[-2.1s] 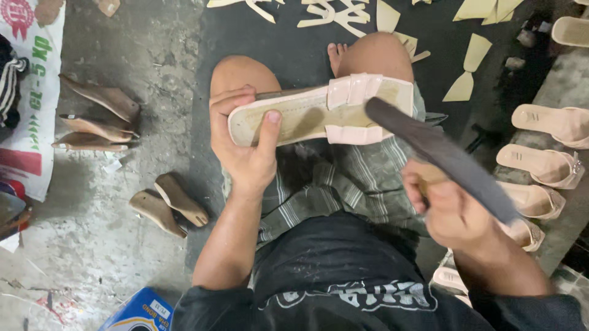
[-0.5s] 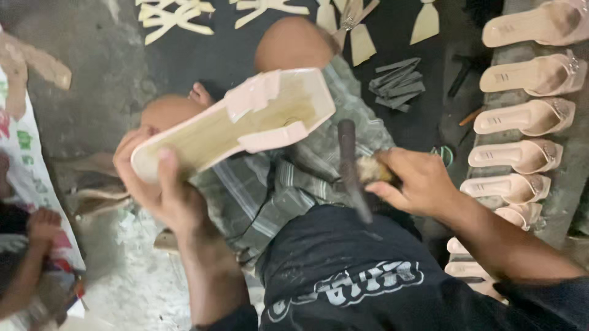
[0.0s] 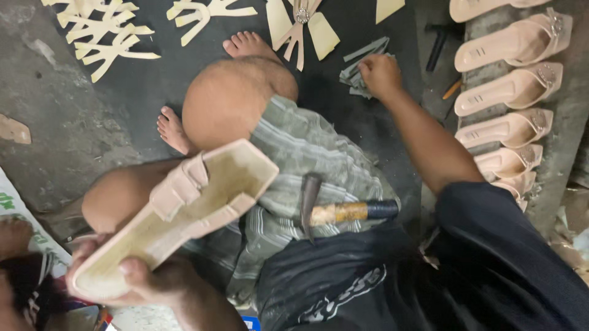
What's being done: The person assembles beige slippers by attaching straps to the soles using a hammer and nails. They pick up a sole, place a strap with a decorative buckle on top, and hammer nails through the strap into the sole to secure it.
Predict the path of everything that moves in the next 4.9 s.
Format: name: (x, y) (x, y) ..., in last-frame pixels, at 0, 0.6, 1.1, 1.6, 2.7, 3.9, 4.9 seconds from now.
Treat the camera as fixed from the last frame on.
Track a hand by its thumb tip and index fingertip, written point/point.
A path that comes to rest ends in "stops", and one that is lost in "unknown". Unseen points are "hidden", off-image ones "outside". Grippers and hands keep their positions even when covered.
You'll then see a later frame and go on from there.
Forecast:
beige slipper with strap: (179, 219) (176, 221) (205, 185) (209, 157) (205, 186) outside outside
wooden shoe last: (124, 225) (130, 226) (139, 202) (121, 205) (95, 314) (281, 274) (296, 236)
grey shank strip: hidden hidden (343, 41) (173, 203) (105, 287) hidden hidden
left hand: (121, 258)/(93, 245) (113, 255)/(90, 252) (143, 236)/(86, 232) (156, 210)/(105, 215) outside/(83, 208) (270, 217)/(266, 160) (303, 197)/(291, 175)
right hand: (355, 59)/(357, 58) (358, 53)/(359, 45) (347, 47)/(352, 40) (201, 205)/(180, 201) (286, 244)/(274, 179) (354, 105)/(345, 77) outside

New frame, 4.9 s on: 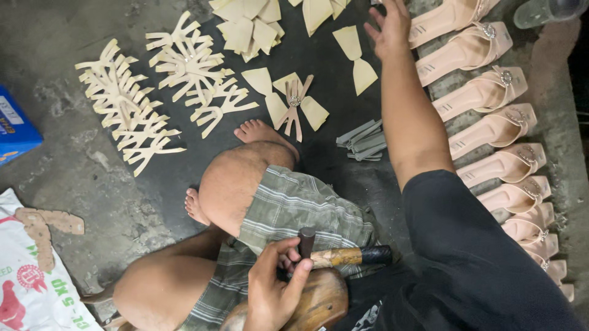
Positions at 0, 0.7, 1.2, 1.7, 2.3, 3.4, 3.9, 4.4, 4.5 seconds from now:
wooden shoe last: (304, 302) outside (222, 315) (261, 318) (268, 315) (240, 279) (243, 314) outside outside
beige slipper sole: hidden outside (193, 277) (252, 276) (250, 268) (229, 257) (235, 270) outside outside
bow-shaped strap with buckle: (355, 60) (355, 60) (355, 60) (355, 60) (355, 60) (337, 59) (341, 101) (253, 313) (255, 314)
left hand: (308, 262)/(295, 242) outside/(134, 275) (172, 327)/(204, 247) (220, 279)/(276, 240) (228, 278)/(292, 242) (207, 269)/(197, 250) (241, 287)/(218, 249) outside/(215, 275) outside/(213, 281)
right hand: outside outside (297, 301)/(281, 265) (265, 248)/(251, 232) (270, 227)/(263, 221) (346, 46)/(346, 50) (338, 120)/(350, 77) outside/(236, 306) outside/(245, 290)

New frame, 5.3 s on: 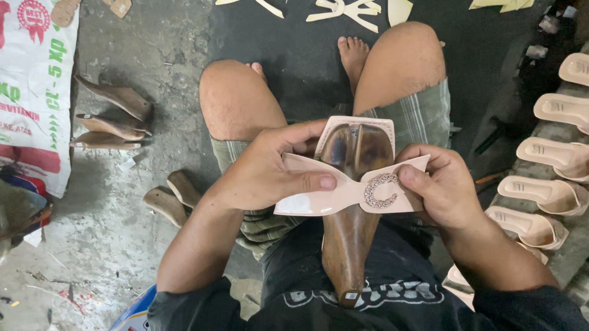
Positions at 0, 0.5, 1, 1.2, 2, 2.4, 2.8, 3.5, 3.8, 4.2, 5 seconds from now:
wooden shoe last: (352, 219) (353, 222) (361, 212) (357, 213) (339, 214) (335, 222) (332, 219) (304, 212) (304, 226) (330, 221) (394, 261)
beige slipper sole: (341, 188) (340, 195) (344, 191) (343, 193) (336, 158) (334, 165) (327, 154) (305, 185) (302, 197) (319, 176) (405, 201)
bow-shaped strap with buckle: (354, 188) (357, 189) (377, 173) (376, 173) (352, 214) (351, 220) (344, 208) (309, 186) (307, 205) (341, 216) (437, 211)
left hand: (333, 185)/(348, 127) (326, 177)/(326, 146) (323, 145)/(332, 146) (322, 146)/(331, 144) (336, 216)/(345, 160) (344, 222)/(353, 177) (341, 207)/(352, 155) (289, 182)/(301, 139) (283, 204)/(301, 161) (329, 211)/(333, 149) (393, 234)/(379, 205)
right hand: (404, 170)/(398, 173) (412, 169)/(411, 173) (436, 154)/(426, 150) (431, 153)/(423, 152) (396, 196)/(403, 189) (396, 190)/(389, 187) (385, 169)/(378, 159) (355, 170)/(337, 176) (346, 195)/(334, 197) (348, 170)/(325, 154) (486, 118)/(465, 164)

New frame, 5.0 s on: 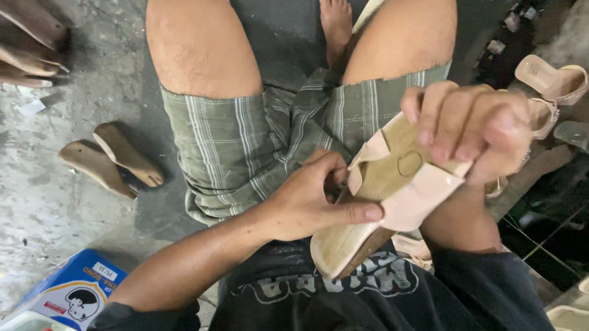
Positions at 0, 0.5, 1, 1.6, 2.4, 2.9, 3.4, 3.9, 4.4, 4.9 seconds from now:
wooden-handled hammer: (416, 181) (416, 181) (416, 181) hidden hidden (410, 159) (424, 90) (485, 147) (411, 135) (361, 162)
wooden shoe last: (373, 244) hidden hidden hidden (356, 25) hidden hidden hidden (305, 19) (289, 25)
beige slipper sole: (391, 184) (358, 140) (354, 146) (350, 142) (408, 54) (334, 38) (327, 50) (324, 53) (324, 53) (325, 59)
bow-shaped strap with buckle: (414, 195) (329, 142) (327, 148) (323, 142) (461, 36) (378, 37) (372, 51) (366, 52) (361, 54) (356, 54)
left hand: (372, 216)/(356, 183) (359, 181)/(352, 128) (357, 183)/(348, 136) (332, 149)/(332, 100) (310, 135)/(268, 36) (285, 39)/outside (270, 35)/(232, 4) (269, 36)/(231, 2) (263, 37)/(226, 3) (264, 42)/(227, 13)
right hand: (503, 108)/(460, 153) (397, 145)/(379, 116) (376, 148)/(375, 116) (360, 155)/(364, 114) (436, 95)/(428, 55) (400, 175)/(418, 142) (433, 130)/(432, 72) (440, 146)/(464, 86) (402, 151)/(410, 130) (364, 174)/(360, 133)

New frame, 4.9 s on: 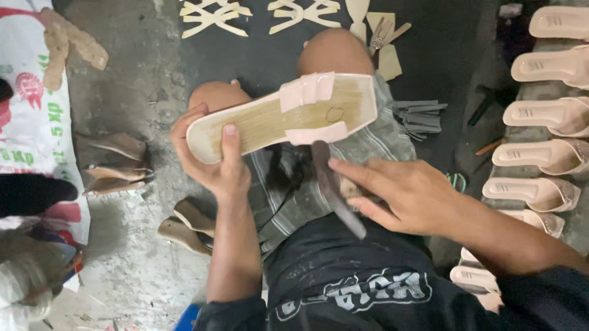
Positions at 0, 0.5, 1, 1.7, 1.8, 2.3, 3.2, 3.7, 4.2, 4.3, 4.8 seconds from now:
wooden-handled hammer: (348, 188) (381, 188) stops
wooden shoe last: (233, 112) (211, 126) (215, 133) (225, 125) (228, 123) (254, 99) (281, 143) (303, 177) (294, 128) (302, 134) (274, 164)
beige slipper sole: (283, 117) (264, 138) (256, 148) (276, 126) (275, 127) (217, 133) (112, 154) outside (87, 149) (74, 161) (100, 54)
bow-shaped strap with buckle: (308, 103) (302, 113) (293, 114) (305, 104) (304, 107) (290, 95) (292, 100) (286, 135) (146, 108) (61, 131) (238, 34)
grey shank strip: hidden hidden hidden hidden (444, 110) (282, 130) (303, 107) (292, 83) hidden hidden hidden
left hand: (229, 125)/(201, 117) (230, 140)/(194, 133) (229, 138)/(192, 137) (230, 146)/(191, 136) (229, 144)/(189, 132) (235, 132)/(212, 110) (301, 138)/(268, 88) (310, 151)/(279, 53) (133, 104)/(173, 66) (72, 129)/(107, 74) (130, 54)/outside
right hand: (360, 197)/(339, 163) (440, 101)/(439, 102) (417, 108)/(422, 102) (439, 99)/(438, 104) (439, 101)/(439, 98) (301, 138)/(294, 117) (379, 170)/(373, 149) (419, 185)/(433, 154) (346, 162)/(321, 103) (355, 156)/(322, 112) (333, 161)/(321, 136)

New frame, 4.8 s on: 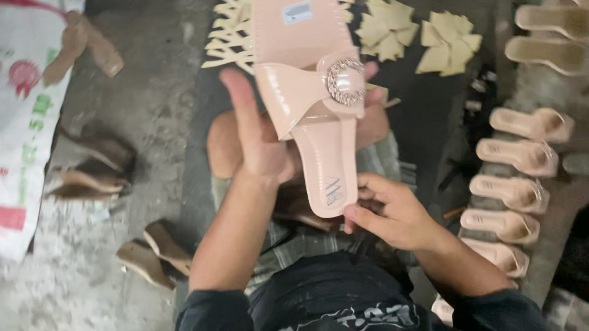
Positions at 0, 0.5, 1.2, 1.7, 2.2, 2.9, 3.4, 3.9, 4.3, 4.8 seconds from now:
wooden shoe last: (294, 204) (322, 210) (298, 224) (343, 195) (296, 182) (326, 193) (336, 230) (332, 236) (321, 226) (305, 222)
beige slipper sole: (315, 97) (571, 98) (545, 105) stops
bow-shaped strap with buckle: (313, 90) (537, 104) (545, 121) (550, 133) stops
beige slipper sole: hidden hidden hidden (468, 73) (149, 171) (299, 168) (316, 193) (314, 200) (314, 195) (306, 196)
left hand: (216, 85)/(330, 65) (302, 179)/(298, 159) (267, 191)/(262, 172) (319, 158)/(306, 130) (124, 202)/(189, 139) (283, 174)/(335, 170) (300, 197)/(352, 200) (300, 196)/(337, 189) (314, 197)/(308, 184) (289, 191)/(286, 175)
right hand: (354, 210)/(342, 185) (487, 121)/(490, 112) (514, 48)/(512, 47) (482, 101)/(494, 99) (332, 218)/(325, 186) (373, 171)/(368, 147) (357, 159)/(352, 151) (354, 167)/(350, 158) (395, 208)/(401, 188) (406, 213)/(406, 204)

